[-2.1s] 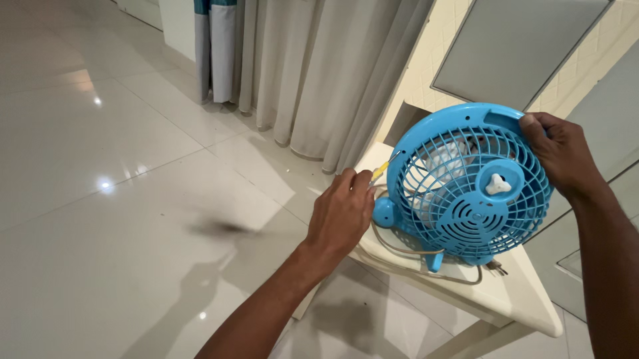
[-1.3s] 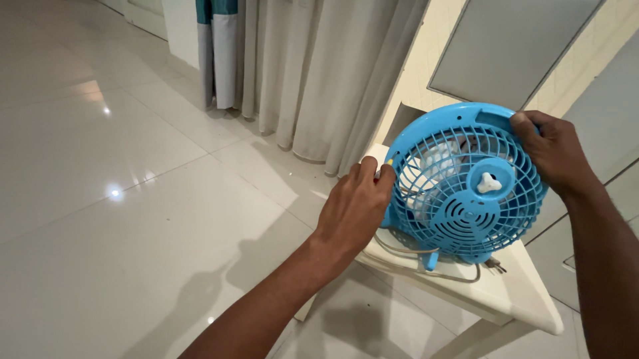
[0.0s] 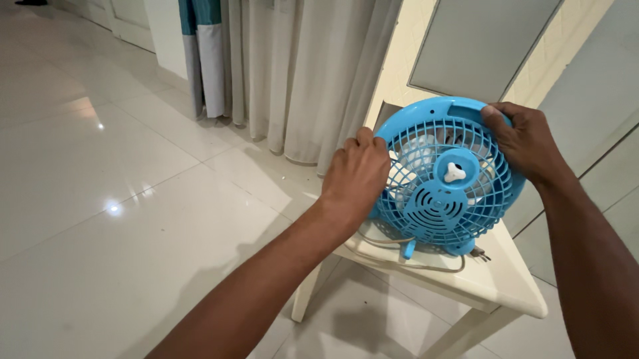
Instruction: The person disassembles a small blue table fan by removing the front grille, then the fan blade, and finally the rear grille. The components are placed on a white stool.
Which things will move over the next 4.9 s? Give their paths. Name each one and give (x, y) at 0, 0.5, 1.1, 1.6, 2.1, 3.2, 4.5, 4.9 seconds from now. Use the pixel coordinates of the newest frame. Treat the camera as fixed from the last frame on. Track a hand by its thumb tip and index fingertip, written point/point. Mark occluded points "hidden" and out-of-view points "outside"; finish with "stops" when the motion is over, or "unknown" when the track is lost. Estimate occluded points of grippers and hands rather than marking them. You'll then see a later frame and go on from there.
left hand: (370, 159)/(366, 156) (364, 162)/(366, 156) (359, 158)/(362, 150) (364, 161)/(367, 153) (354, 164)/(365, 147) (362, 157)/(362, 151) (356, 164)/(365, 147) (354, 156)/(352, 151)

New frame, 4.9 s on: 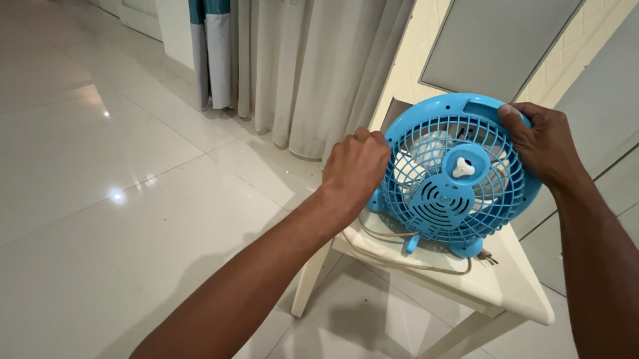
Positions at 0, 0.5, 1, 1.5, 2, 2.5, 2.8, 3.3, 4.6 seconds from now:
left hand: (366, 153)/(365, 148) (366, 156)/(376, 140) (371, 153)/(370, 148) (372, 157)/(370, 151) (366, 162)/(380, 145) (370, 157)/(372, 146) (370, 159)/(380, 144) (365, 161)/(377, 145) (360, 166)/(369, 152)

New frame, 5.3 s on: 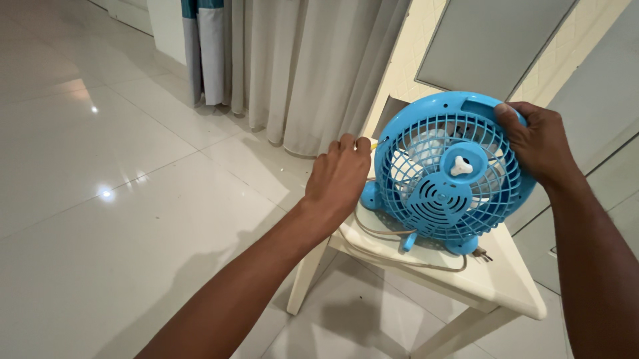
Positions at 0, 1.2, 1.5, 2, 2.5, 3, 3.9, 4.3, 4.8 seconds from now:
blue table fan body with rear grille and white blade: (453, 171) (460, 176) (461, 176) (463, 176) (463, 177) (473, 184) (487, 197) (486, 199) (483, 201)
yellow-handled screwdriver: (373, 146) (428, 239) (412, 247) (415, 257) (414, 258) (404, 226) (403, 192) stops
left hand: (351, 166)/(356, 153) (456, 250)/(411, 221) (429, 249)/(408, 235) (425, 244)/(411, 240) (422, 244)/(408, 239) (414, 229)/(408, 213) (422, 200)/(420, 191) stops
right hand: (500, 106)/(495, 115) (505, 115)/(503, 122) (507, 113)/(503, 120) (521, 120)/(506, 126) (557, 153)/(512, 152) (568, 182)/(520, 175) (581, 220)/(536, 193) (578, 223)/(533, 195) (566, 224)/(530, 201)

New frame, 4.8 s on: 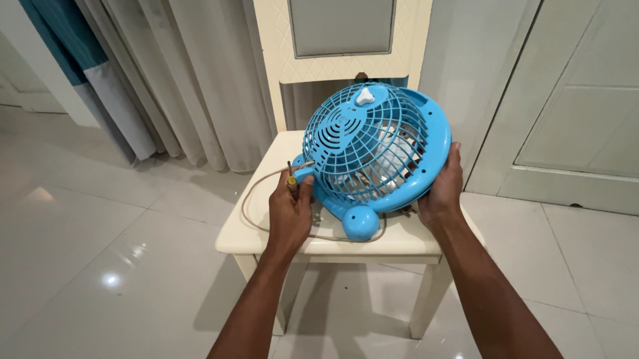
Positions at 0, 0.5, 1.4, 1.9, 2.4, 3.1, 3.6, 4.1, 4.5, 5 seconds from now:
blue table fan body with rear grille and white blade: (374, 155) (372, 149) (362, 145) (352, 137) (352, 138) (350, 139) (354, 140) (350, 138) (346, 136) (343, 144)
blue spoked front grille ring: hidden (414, 194) (423, 168) (429, 162) (443, 156) (467, 168) (539, 163) (549, 243) (497, 283) (474, 312)
yellow-handled screwdriver: (292, 179) (279, 179) (271, 182) (266, 179) stops
left hand: (311, 177)/(311, 171) (302, 175)/(304, 169) (296, 174)/(301, 171) (291, 173)/(297, 171) (291, 174)/(298, 172) stops
right hand: (459, 144)/(424, 134) (460, 149)/(428, 141) (496, 165)/(452, 162) (508, 173)/(474, 159) (526, 167)/(485, 154) (565, 184)/(522, 167) outside/(607, 173) outside/(611, 262) (562, 312)/(542, 304) (529, 331)/(513, 334)

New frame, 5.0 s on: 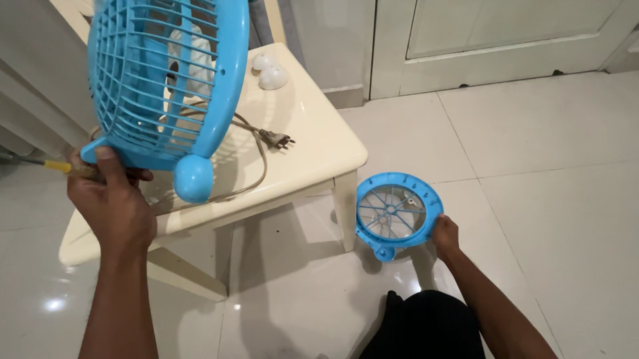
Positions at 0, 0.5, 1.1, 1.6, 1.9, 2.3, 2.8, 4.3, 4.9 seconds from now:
blue table fan body with rear grille and white blade: (168, 84) (183, 83) (209, 86) (213, 92) (213, 89) (201, 106) (225, 124) (230, 134) (211, 138)
yellow-handled screwdriver: (57, 166) (63, 165) (81, 162) (69, 161) (74, 159) (61, 145) (78, 145) (116, 153) (186, 248)
left hand: (103, 141)/(114, 145) (108, 146)/(122, 147) (117, 145)/(131, 137) (106, 144)/(135, 140) (113, 142)/(138, 141) (95, 131)/(126, 134) (105, 133)/(130, 128) (127, 150)/(103, 124) (160, 231)/(147, 198)
right hand: (441, 211)/(429, 218) (424, 216)/(430, 218) (397, 103)/(406, 80) (267, 39)/outside (269, 31)/outside (300, 62)/(283, 14) (325, 79)/(310, 83) (317, 131)/(308, 104) (301, 134)/(289, 104)

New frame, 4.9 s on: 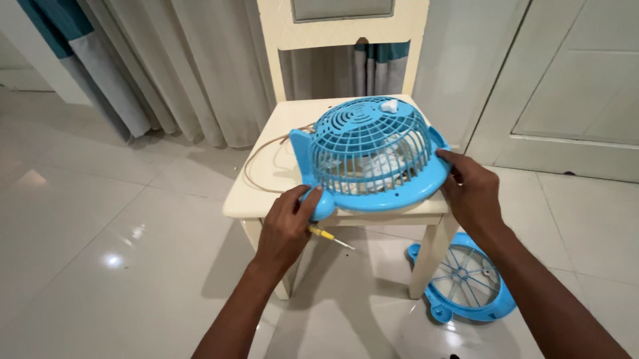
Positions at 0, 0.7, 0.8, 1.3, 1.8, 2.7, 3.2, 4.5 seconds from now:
blue table fan body with rear grille and white blade: (372, 158) (370, 155) (370, 148) (376, 120) (378, 108) (360, 125) (361, 118) (363, 129)
yellow-handled screwdriver: (326, 234) (290, 222) (284, 213) (278, 183) (271, 137) (244, 84) (244, 73) (265, 84)
left hand: (305, 215)/(318, 186) (289, 192)/(303, 168) (291, 182)/(298, 155) (299, 156)/(300, 127) (302, 115)/(291, 83) (278, 71)/(276, 57) (279, 69)/(277, 60) (291, 93)/(291, 91)
right hand: (439, 174)/(440, 149) (440, 175)/(442, 158) (444, 165)/(448, 148) (462, 140)/(437, 121) (431, 149)/(431, 134) (480, 87)/(436, 83) (462, 97)/(429, 104) (458, 132)/(427, 143)

